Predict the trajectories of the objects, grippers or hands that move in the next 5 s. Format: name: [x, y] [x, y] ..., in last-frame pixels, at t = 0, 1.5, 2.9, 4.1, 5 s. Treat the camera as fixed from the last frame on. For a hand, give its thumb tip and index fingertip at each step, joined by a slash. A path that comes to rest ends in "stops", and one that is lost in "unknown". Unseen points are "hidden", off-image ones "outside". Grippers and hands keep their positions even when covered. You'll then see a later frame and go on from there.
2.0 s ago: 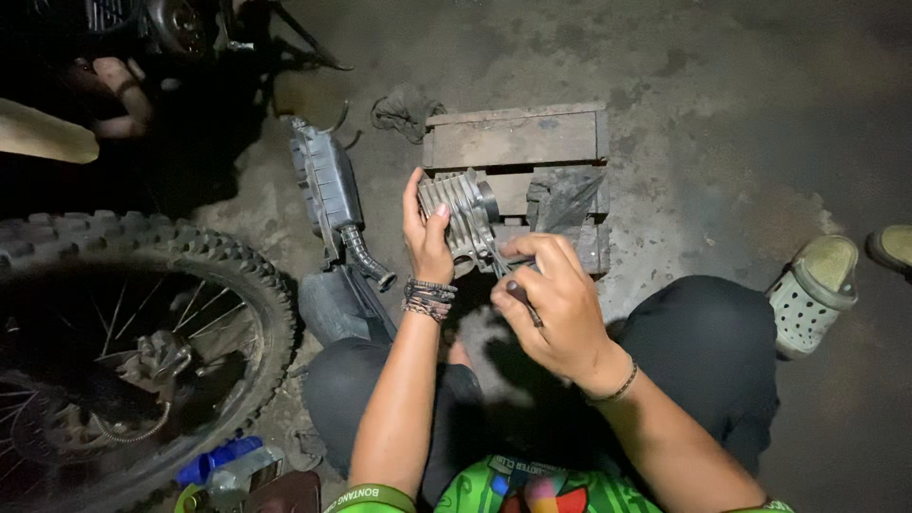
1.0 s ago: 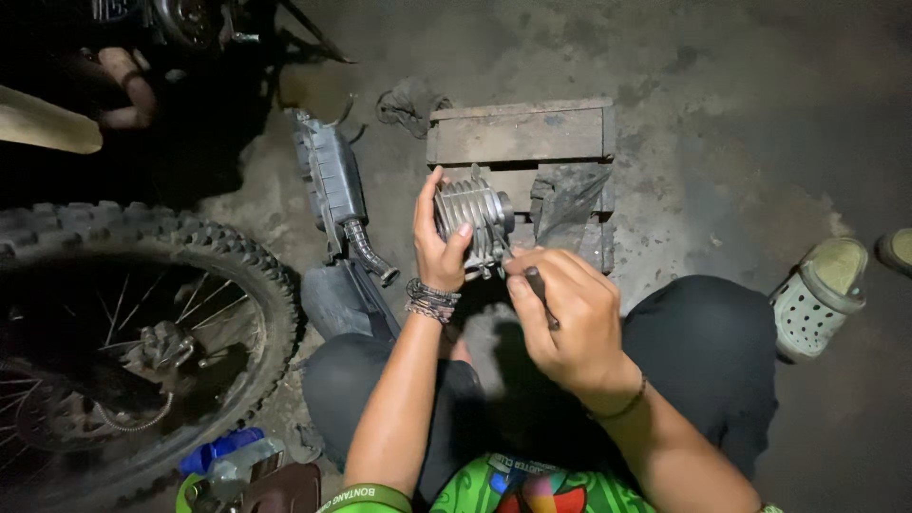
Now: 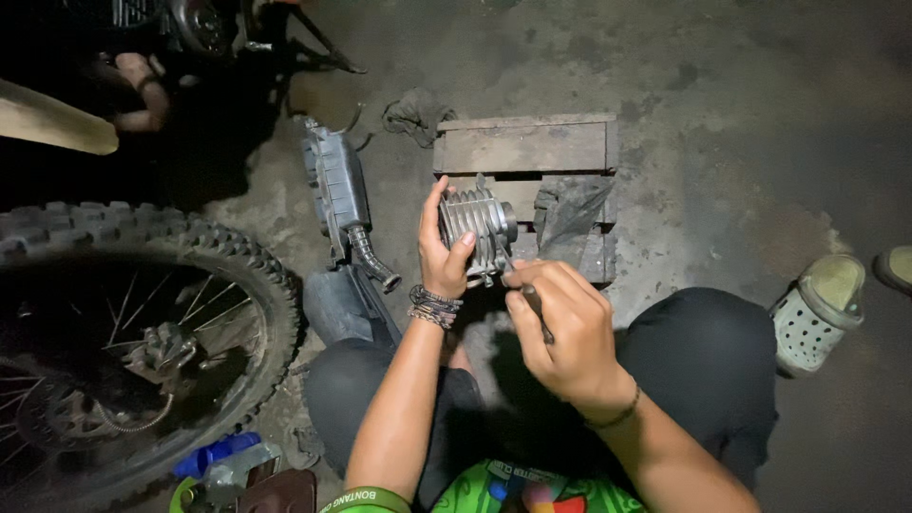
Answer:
dark-handled metal scraper tool: [526, 289] [511, 302] [522, 292] [521, 324] [502, 309]
right hand: [510, 290]/[514, 302] [494, 298]/[503, 319] [505, 286]/[512, 314] [500, 314]/[510, 336] [483, 304]/[498, 318]

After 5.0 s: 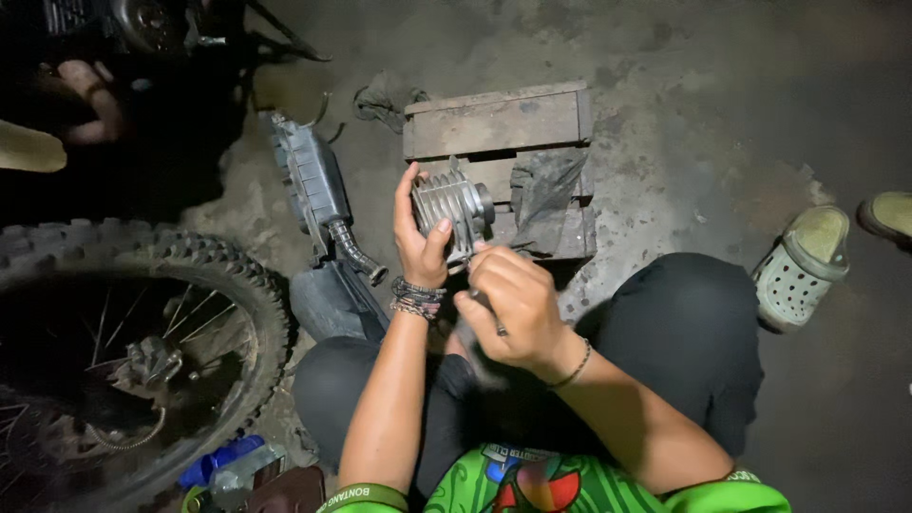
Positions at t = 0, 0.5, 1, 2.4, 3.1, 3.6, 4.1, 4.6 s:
dark-handled metal scraper tool: [477, 295] [482, 282] [496, 273] [485, 286] [476, 291] [469, 297] stops
right hand: [456, 292]/[474, 304] [466, 279]/[480, 300] [480, 271]/[489, 295] [465, 284]/[481, 296] [456, 292]/[477, 298] [450, 299]/[473, 302] stops

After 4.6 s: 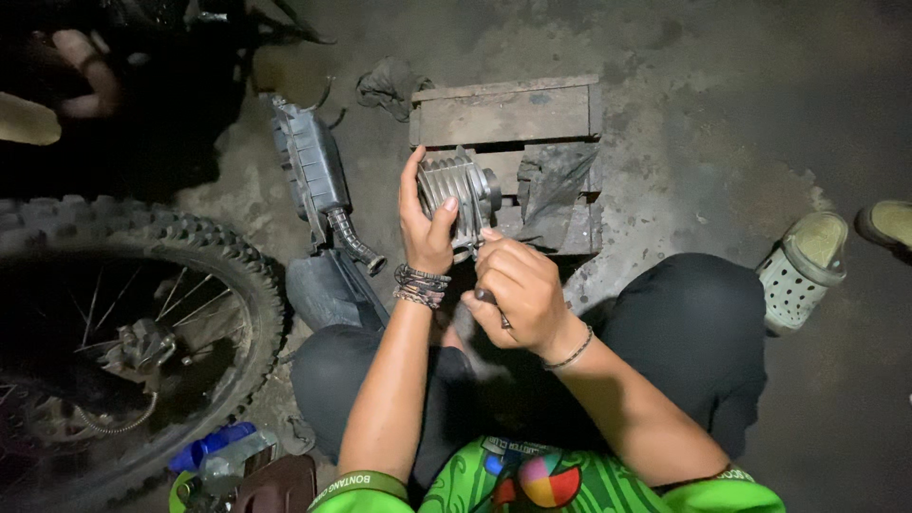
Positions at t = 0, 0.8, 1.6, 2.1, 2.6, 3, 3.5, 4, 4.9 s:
dark-handled metal scraper tool: [482, 294] [491, 285] [495, 279] [495, 277] [498, 277] [514, 277] [500, 269] [500, 288] [496, 293]
right hand: [463, 294]/[485, 296] [473, 286]/[490, 294] [477, 280]/[495, 293] [477, 278]/[494, 294] [480, 272]/[496, 294] [495, 275]/[505, 297] [482, 263]/[492, 286] [482, 283]/[495, 306] [480, 291]/[492, 305]

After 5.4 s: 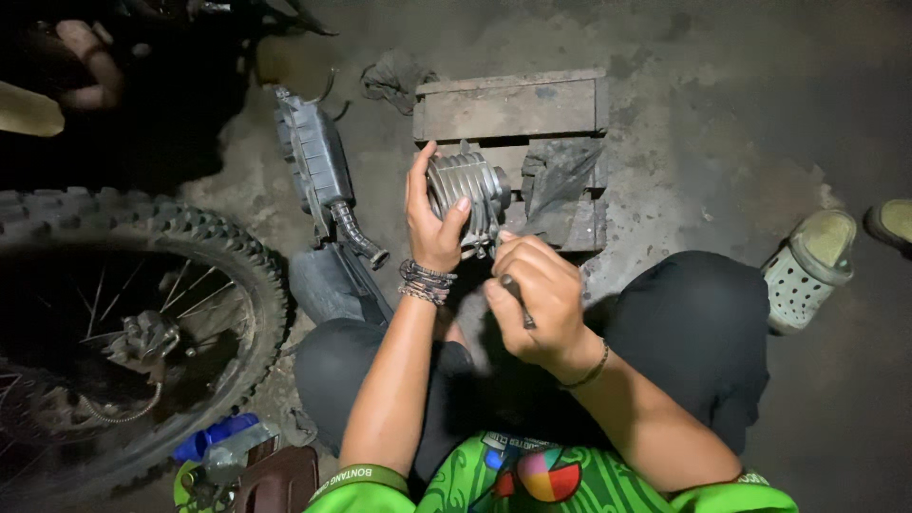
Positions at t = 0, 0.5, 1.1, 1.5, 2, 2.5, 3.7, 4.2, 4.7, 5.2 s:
dark-handled metal scraper tool: [507, 281] [503, 280] [512, 265] [512, 267] [488, 268] [489, 272] [509, 274] [492, 275] [520, 258] [498, 284]
left hand: [469, 202]/[432, 144] [470, 201]/[435, 142] [471, 203]/[437, 143] [467, 202]/[434, 144] [455, 193]/[425, 139] [447, 190]/[420, 138] [470, 201]/[438, 142] [464, 200]/[434, 143] [453, 197]/[425, 140] [446, 197]/[422, 142]
right hand: [487, 275]/[501, 295] [483, 273]/[496, 294] [493, 259]/[502, 285] [493, 265]/[500, 286] [469, 266]/[485, 285] [470, 271]/[488, 287] [493, 269]/[501, 296] [475, 272]/[489, 293] [503, 251]/[504, 286] [482, 276]/[495, 306]

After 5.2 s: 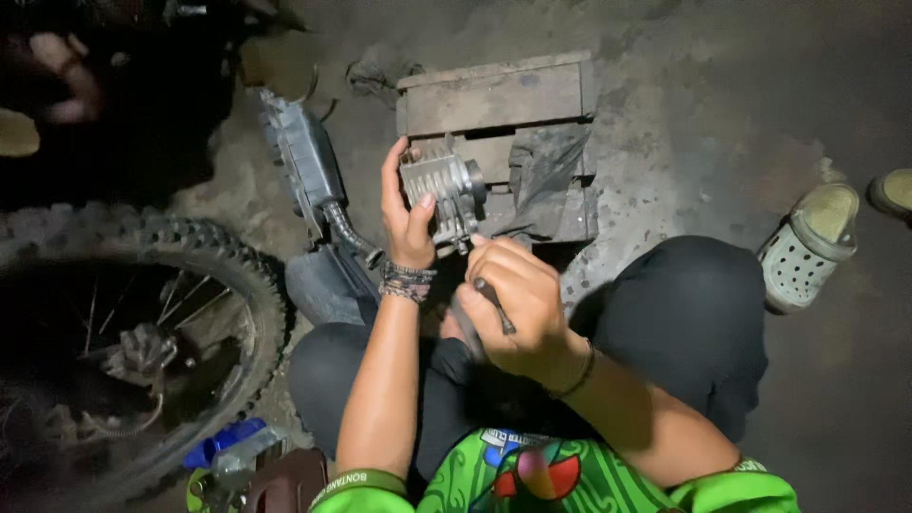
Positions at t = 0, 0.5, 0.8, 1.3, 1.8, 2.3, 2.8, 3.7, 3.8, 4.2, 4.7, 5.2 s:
dark-handled metal scraper tool: [480, 284] [466, 286] [458, 289] [479, 277] [474, 288] [491, 277] [492, 285] [490, 291] [486, 292] [477, 302] [471, 300] [484, 295]
left hand: [429, 195]/[403, 139] [439, 200]/[407, 140] [445, 197]/[411, 137] [436, 192]/[405, 136] [450, 199]/[414, 137] [449, 202]/[415, 141] [438, 199]/[408, 140] stops
right hand: [462, 276]/[480, 305] [446, 283]/[467, 298] [440, 284]/[462, 295] [460, 273]/[477, 290] [453, 287]/[480, 304] [471, 268]/[484, 299] [475, 278]/[484, 304] [472, 285]/[487, 309] [467, 289]/[482, 310] [458, 300]/[481, 316] [451, 295]/[473, 311] [466, 288]/[482, 310]

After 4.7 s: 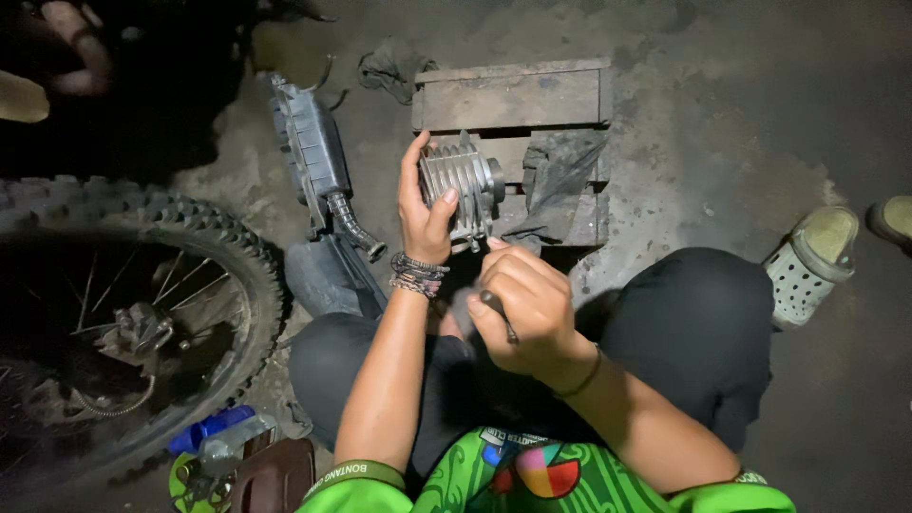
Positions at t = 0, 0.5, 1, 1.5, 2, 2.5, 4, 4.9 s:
dark-handled metal scraper tool: [487, 296] [501, 292] [497, 277] [497, 274] [511, 259] [499, 278] [483, 268] [491, 264]
right hand: [470, 290]/[488, 308] [484, 284]/[496, 307] [480, 269]/[492, 297] [479, 267]/[490, 294] [491, 251]/[494, 281] [479, 271]/[492, 297] [465, 267]/[481, 284] [472, 261]/[482, 279]

